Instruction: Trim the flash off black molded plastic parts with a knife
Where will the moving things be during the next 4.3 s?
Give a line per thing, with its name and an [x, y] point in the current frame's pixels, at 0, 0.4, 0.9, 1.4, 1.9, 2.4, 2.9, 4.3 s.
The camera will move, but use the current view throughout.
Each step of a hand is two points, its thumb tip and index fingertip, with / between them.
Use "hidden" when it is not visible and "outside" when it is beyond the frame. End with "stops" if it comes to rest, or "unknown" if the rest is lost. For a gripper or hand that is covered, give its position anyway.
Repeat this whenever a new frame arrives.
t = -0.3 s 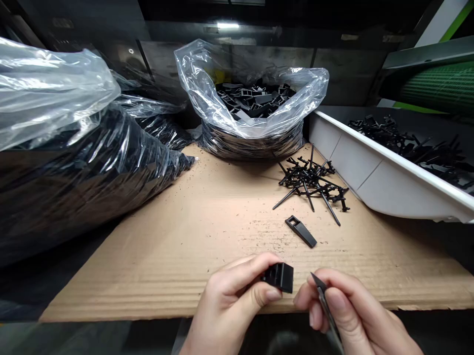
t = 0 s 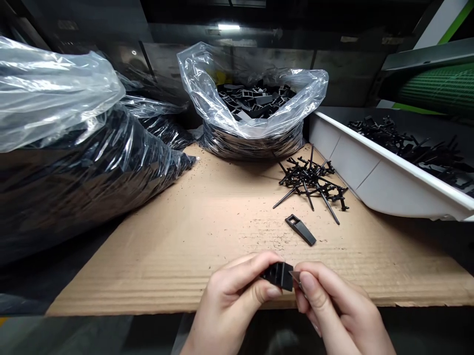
metal trimming knife: hidden hidden [298, 270] [293, 270] [301, 331] [300, 279] [299, 335] [336, 263]
black plastic block part: [279, 275] [288, 277] [274, 261] [275, 269] [282, 279] [286, 282] [288, 284] hidden
flat black lever with square hole: [301, 230] [301, 230] [301, 230] [301, 230] [301, 230] [301, 230] [301, 230] [290, 241]
left hand: [283, 279]/[298, 272] [287, 286]/[292, 270] [281, 270]/[282, 248] [280, 276]/[291, 268] [274, 282]/[299, 282] [268, 284]/[298, 279] [273, 285]/[301, 285] [256, 281]/[266, 247]

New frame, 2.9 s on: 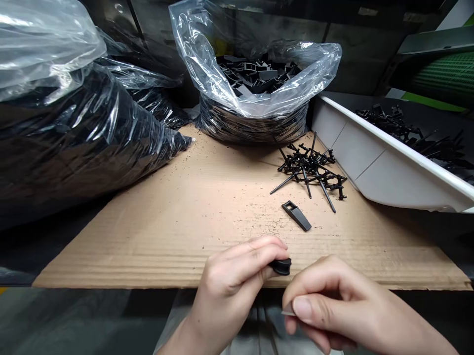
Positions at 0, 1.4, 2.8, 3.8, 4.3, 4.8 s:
metal trimming knife: [289, 313] [330, 248] [291, 252] [319, 247] [321, 265] hidden
flat black lever with square hole: [296, 215] [285, 226] [277, 252] [274, 251] [279, 261] [270, 244]
left hand: [266, 266]/[294, 267] [248, 261]/[261, 228] [270, 264]/[279, 262] [260, 245]/[269, 270] [266, 253]/[277, 259] [275, 244]/[282, 258]
right hand: [291, 290]/[298, 328] [295, 240]/[293, 240] [301, 260]/[304, 282] [316, 263]/[300, 243] [301, 268]/[292, 268] unknown

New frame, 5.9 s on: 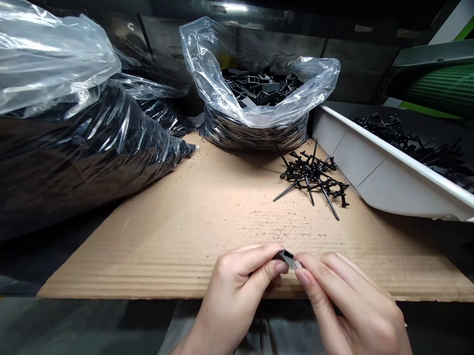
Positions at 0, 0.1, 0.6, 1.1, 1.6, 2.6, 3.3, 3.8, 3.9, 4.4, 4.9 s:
metal trimming knife: [292, 263] [292, 263] [303, 244] [287, 272] [308, 268] hidden outside outside outside [336, 214] [260, 212]
flat black lever with square hole: [282, 257] [283, 258] [283, 259] [271, 261] [272, 270] [275, 266] outside hidden hidden hidden hidden
black plastic sprue: hidden hidden hidden hidden hidden hidden hidden outside [428, 127] [258, 222] [254, 246]
black plastic block part: hidden hidden hidden hidden hidden hidden hidden hidden hidden [230, 238] [248, 248]
black plastic block part: hidden hidden hidden hidden hidden hidden hidden hidden hidden [244, 209] [245, 225]
left hand: [285, 260]/[292, 276] [285, 261]/[292, 275] [287, 263]/[292, 277] [266, 247]/[269, 284] [268, 249]/[271, 290] [271, 250]/[269, 288] outside unknown
right hand: [304, 281]/[294, 270] [303, 279]/[293, 268] [312, 258]/[303, 253] [295, 285]/[284, 282] [313, 267]/[303, 292] unknown

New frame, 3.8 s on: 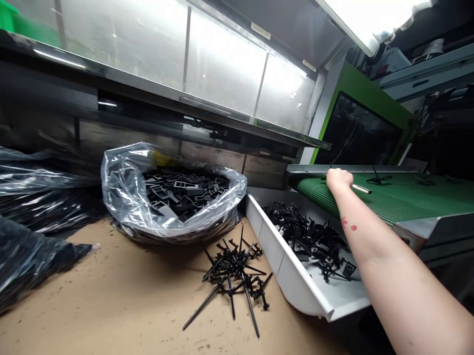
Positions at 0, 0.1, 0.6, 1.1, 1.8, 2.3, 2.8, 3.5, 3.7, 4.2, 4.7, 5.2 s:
metal trimming knife: [357, 187] [361, 183] outside outside [292, 334] outside outside outside hidden outside outside outside
black plastic sprue: [279, 269] [259, 292] outside outside [240, 299] hidden hidden hidden hidden hidden hidden hidden
right hand: [320, 165]/[321, 162] [322, 161]/[320, 159] outside outside [256, 309]/[260, 285] unknown

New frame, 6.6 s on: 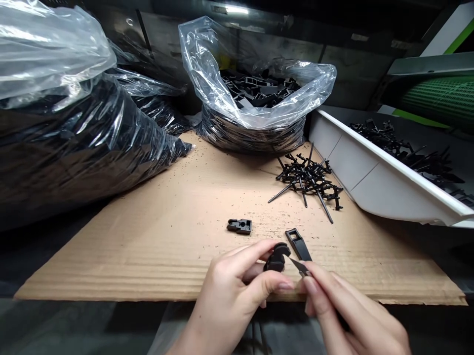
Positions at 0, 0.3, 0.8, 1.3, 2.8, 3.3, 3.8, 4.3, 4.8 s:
metal trimming knife: [302, 269] [292, 266] [290, 265] [316, 241] hidden hidden [289, 276] [302, 266] [286, 271]
black plastic block part: [239, 226] [239, 226] [239, 226] [239, 226] [239, 226] [241, 230] [269, 261] [267, 265] [271, 271]
left hand: [284, 271]/[284, 244] [282, 267]/[279, 242] [284, 265]/[288, 262] [277, 272]/[290, 263] unknown
right hand: [310, 290]/[303, 265] [300, 287]/[294, 262] [301, 287]/[286, 267] [304, 258]/[296, 242] unknown

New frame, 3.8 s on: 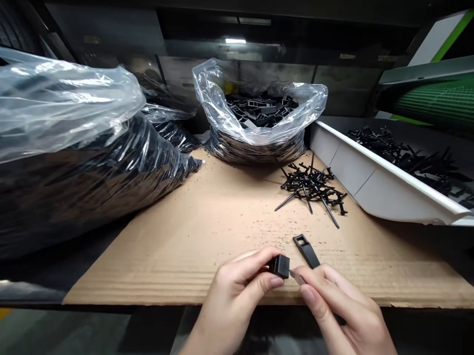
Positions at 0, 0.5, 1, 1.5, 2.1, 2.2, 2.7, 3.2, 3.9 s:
metal trimming knife: [298, 278] [310, 268] [295, 274] [314, 266] [297, 268] [295, 268] [295, 282] [298, 329] [303, 282]
black plastic block part: [279, 265] [277, 269] [281, 274] [289, 285] [279, 267] [279, 268] [282, 275] [286, 284] [289, 285]
left hand: [280, 275]/[293, 268] [277, 280]/[292, 264] [272, 278]/[293, 261] [292, 295]/[302, 284] [281, 273]/[291, 266] [281, 273]/[293, 264] [281, 277]/[298, 274] [277, 283]/[301, 280] [271, 286]/[297, 276]
right hand: [303, 292]/[288, 280] [315, 281]/[301, 266] [302, 276]/[295, 293] [298, 263]/[301, 267] [307, 286]/[299, 274] [307, 285]/[297, 273] [297, 289]/[303, 317] [296, 319]/outside [303, 293]/[316, 330]

